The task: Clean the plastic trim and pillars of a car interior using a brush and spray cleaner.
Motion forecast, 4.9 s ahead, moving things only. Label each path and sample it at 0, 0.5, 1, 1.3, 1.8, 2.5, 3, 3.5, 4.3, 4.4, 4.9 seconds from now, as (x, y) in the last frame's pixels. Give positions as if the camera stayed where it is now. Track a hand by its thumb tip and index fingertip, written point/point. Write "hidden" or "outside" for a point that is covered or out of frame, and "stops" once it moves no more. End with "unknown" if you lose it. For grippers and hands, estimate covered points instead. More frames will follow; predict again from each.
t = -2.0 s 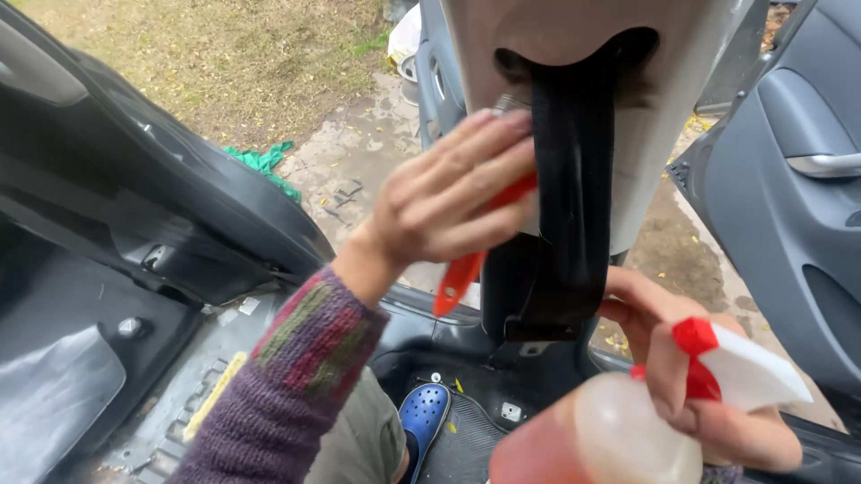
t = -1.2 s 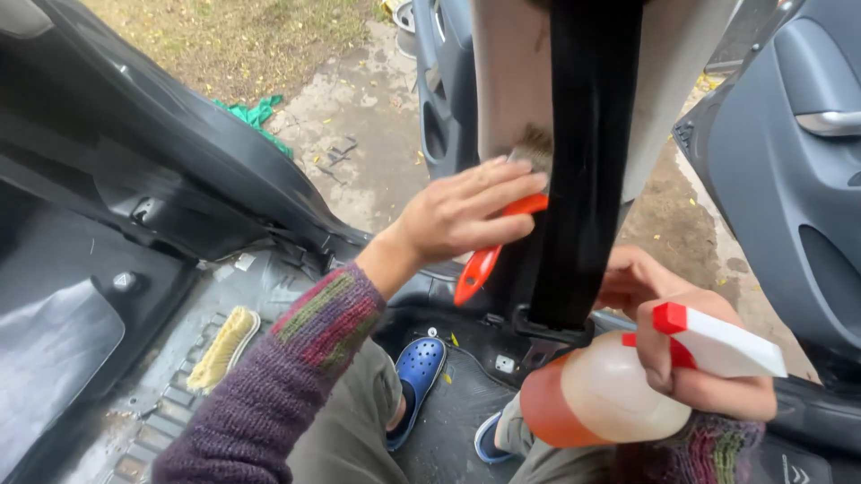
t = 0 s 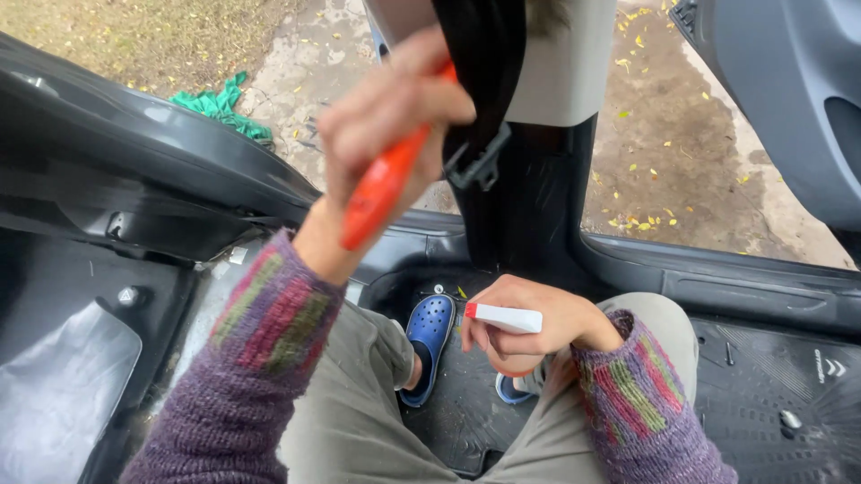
orange-handled paintbrush: (437, 91) (424, 127) (337, 105) (371, 129) (279, 123) (389, 96) outside (350, 129) outside (230, 20) outside
spray bottle with red and white trigger: (509, 343) (504, 297) (504, 276) (491, 285) (490, 282) (548, 282) (559, 278) (550, 280) (571, 262) (573, 261) (547, 288)
black seat belt with metal latch: (480, 159) (474, 195) stops
left hand: (459, 119)/(467, 118) (402, 116)/(411, 118) (386, 98)/(388, 98) (406, 109)/(402, 112) (373, 106)/(382, 116) (381, 114)/(386, 116) (355, 55)/(352, 45) (347, 110)/(355, 121) outside outside outside
right hand: (501, 349)/(489, 347) (506, 287)/(497, 280) (504, 262)/(495, 249) (486, 238)/(488, 247) (493, 231)/(495, 239) (574, 242)/(561, 226) (599, 246)/(583, 221) (588, 244)/(570, 219) unknown

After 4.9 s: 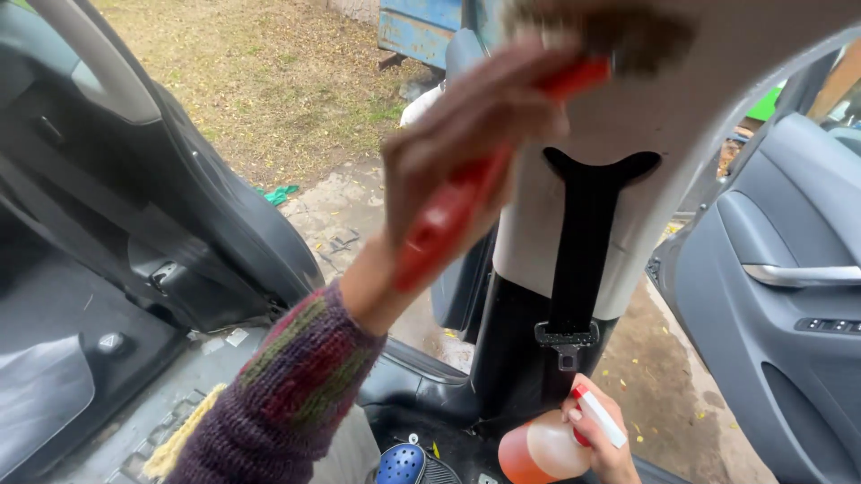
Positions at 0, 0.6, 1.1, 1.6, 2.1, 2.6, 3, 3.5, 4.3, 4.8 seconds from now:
orange-handled paintbrush: (552, 91) (566, 180) (414, 37) (707, 281) (673, 240) (474, 351) (376, 423) (367, 432) (399, 426) (389, 422)
spray bottle with red and white trigger: (557, 444) (549, 446) (547, 447) (540, 462) (536, 446) (598, 458) (539, 439) outside outside outside
black seat belt with metal latch: (566, 336) (566, 336) (566, 336) (566, 336) (566, 336) (514, 280) (396, 358) (388, 357) (413, 352) (402, 357)
left hand: (537, 136)/(545, 145) (544, 184)/(563, 193) (518, 80)/(535, 95) (692, 257)/(722, 265) (667, 299)/(665, 296) (492, 314)/(497, 293) (403, 382)/(401, 373) (383, 391)/(381, 386) (411, 389)/(409, 382) (402, 394)/(395, 388)
right hand: (576, 414)/(562, 390) (564, 410)/(559, 400) (559, 410)/(558, 404) (523, 422)/(517, 413) (528, 437)/(526, 428) (590, 419)/(595, 437) (534, 409)/(535, 423) (502, 449)/(498, 469) (470, 440)/(466, 457) (441, 418)/(435, 436)

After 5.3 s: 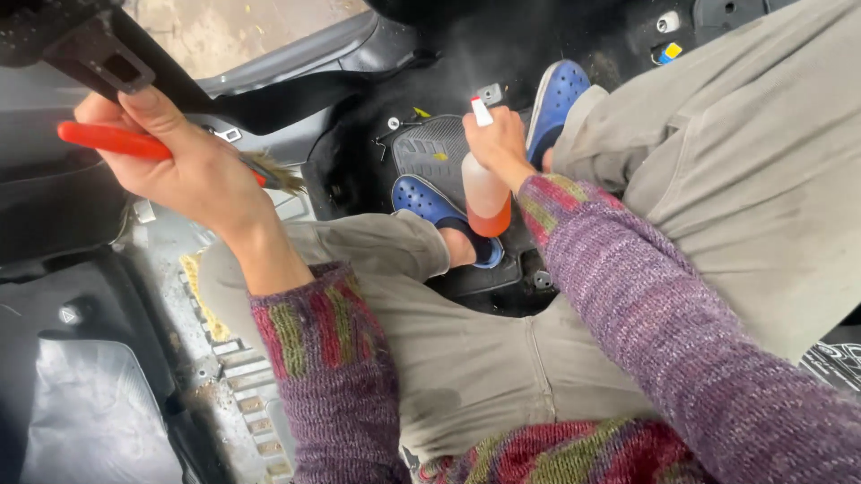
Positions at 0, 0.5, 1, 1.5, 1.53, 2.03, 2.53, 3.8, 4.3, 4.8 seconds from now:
orange-handled paintbrush: (202, 155) (273, 121) (319, 78) (351, 73) (353, 74) (347, 77) (333, 97) (379, 105) (345, 126) (297, 184)
spray bottle with red and white trigger: (486, 177) (464, 175) (511, 155) (567, 124) (570, 123) (629, 83) (733, 3) outside outside outside
black seat belt with metal latch: (67, 30) outside outside outside outside outside outside (339, 73) (222, 78) outside
left hand: (155, 101)/(183, 117) (226, 57)/(236, 78) (285, 0)/(285, 25) outside/(310, 7) outside/(310, 8) outside/(306, 17) (295, 22)/(282, 28) (312, 54)/(291, 66) (288, 74)/(288, 86) (271, 132)/(250, 112)
right hand: (470, 119)/(476, 133) (434, 127)/(446, 136) (509, 94)/(509, 114) (589, 54)/(582, 79) (596, 51)/(588, 77) outside/(652, 18) outside outside outside outside

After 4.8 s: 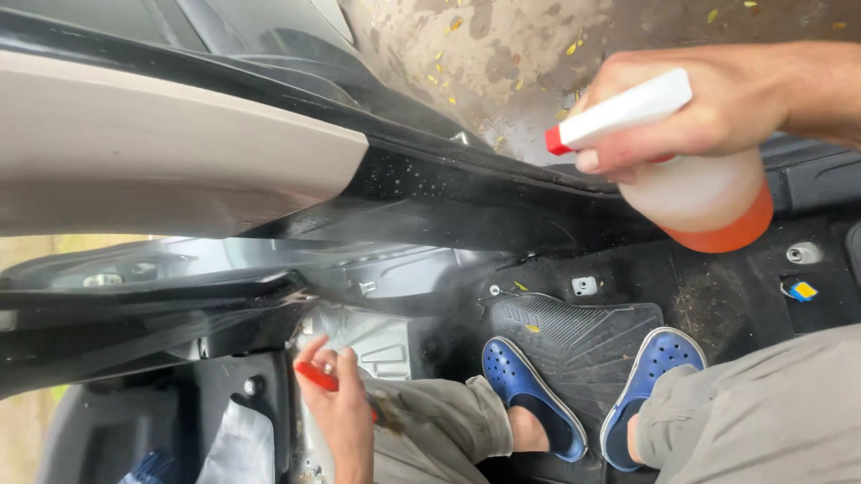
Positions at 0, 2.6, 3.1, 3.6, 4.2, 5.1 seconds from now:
orange-handled paintbrush: (350, 398) (410, 114) (503, 127) (546, 100) (612, 153) (607, 153)
spray bottle with red and white trigger: (686, 177) hidden hidden (745, 302) (734, 303) (780, 319)
left hand: (344, 358)/(336, 342) (468, 142)/(479, 48) (461, 111)/(470, 66) (542, 112)/(543, 76) (585, 154)/(590, 142) (611, 157)/(614, 150)

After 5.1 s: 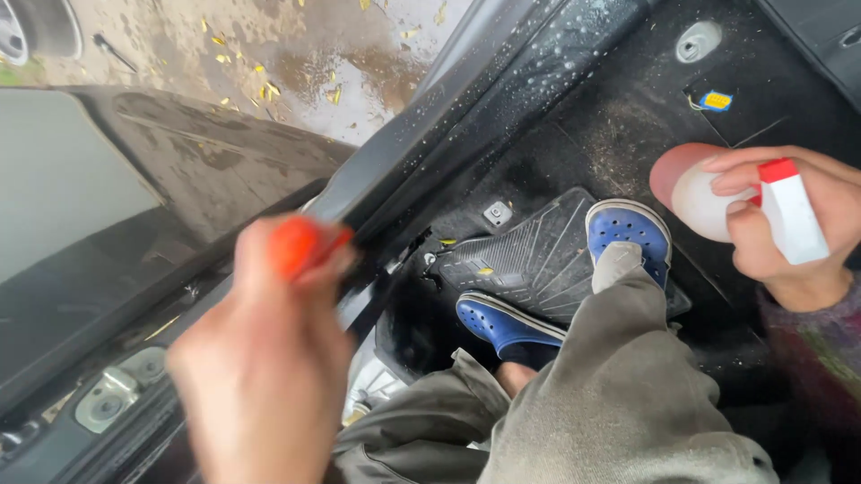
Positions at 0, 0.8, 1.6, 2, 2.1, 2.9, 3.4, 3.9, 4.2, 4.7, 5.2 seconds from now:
orange-handled paintbrush: (316, 245) (538, 19) (522, 13) (517, 15) outside outside (565, 116) (551, 216) (543, 268) (554, 303) (518, 256)
spray bottle with red and white trigger: (720, 195) (754, 172) (711, 177) (715, 171) (700, 172) (660, 162) (640, 165) (664, 152) (656, 128) (651, 137) (667, 116)
left hand: (329, 238)/(321, 233) (529, 38)/(518, 3) (527, 36)/outside (512, 30)/(506, 18) outside (569, 7)/outside outside (526, 44)/(527, 29) (535, 289)/(540, 267) (555, 318)/(556, 302) (537, 268)/(527, 257)
right hand: (754, 203)/(732, 192) (781, 185)/(764, 167) (732, 174)/(698, 164) (701, 161)/(692, 155) (689, 160)/(682, 153) (654, 146)/(648, 139) (654, 152)/(638, 142) (671, 125)/(655, 119) (613, 38)/(621, 66) (569, 73)/(613, 95) (581, 63)/(621, 81)

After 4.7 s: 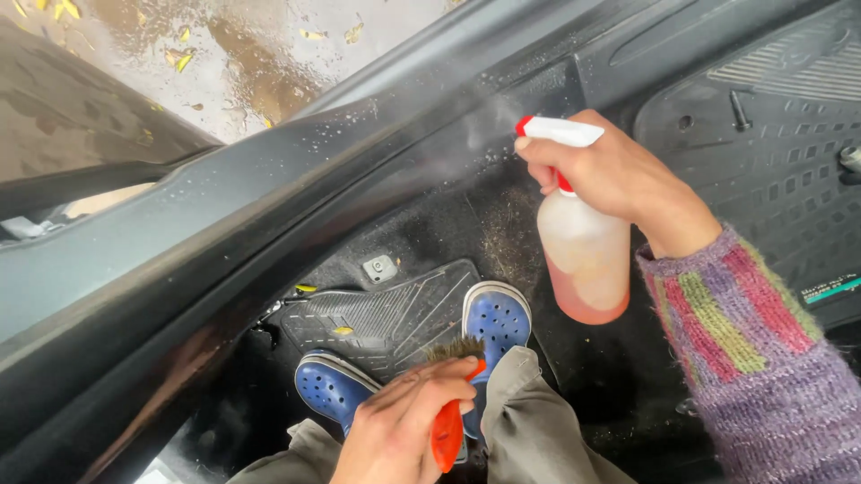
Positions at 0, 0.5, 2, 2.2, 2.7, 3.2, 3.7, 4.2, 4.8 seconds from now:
orange-handled paintbrush: (455, 397) (438, 339) (558, 195) (502, 226) (427, 264) (364, 303) (376, 306) (359, 323) (335, 370)
spray bottle with red and white trigger: (583, 235) (599, 220) (760, 255) (750, 252) (733, 259) (685, 313) (611, 325) (614, 336) (569, 318)
left hand: (451, 415)/(460, 397) (457, 356)/(454, 344) (541, 206)/(551, 198) (517, 234)/(519, 224) (435, 276)/(436, 248) (372, 301)/(370, 283) (389, 302)/(382, 291) (382, 314)/(376, 295) (344, 347)/(349, 335)
right hand: (523, 143)/(552, 181) (534, 138)/(561, 171) (821, 270)/(811, 257) (821, 270)/(816, 255) (807, 273)/(791, 274) (760, 314)/(746, 304) (690, 328)/(684, 323) (655, 331)/(647, 327) (592, 309)/(592, 308)

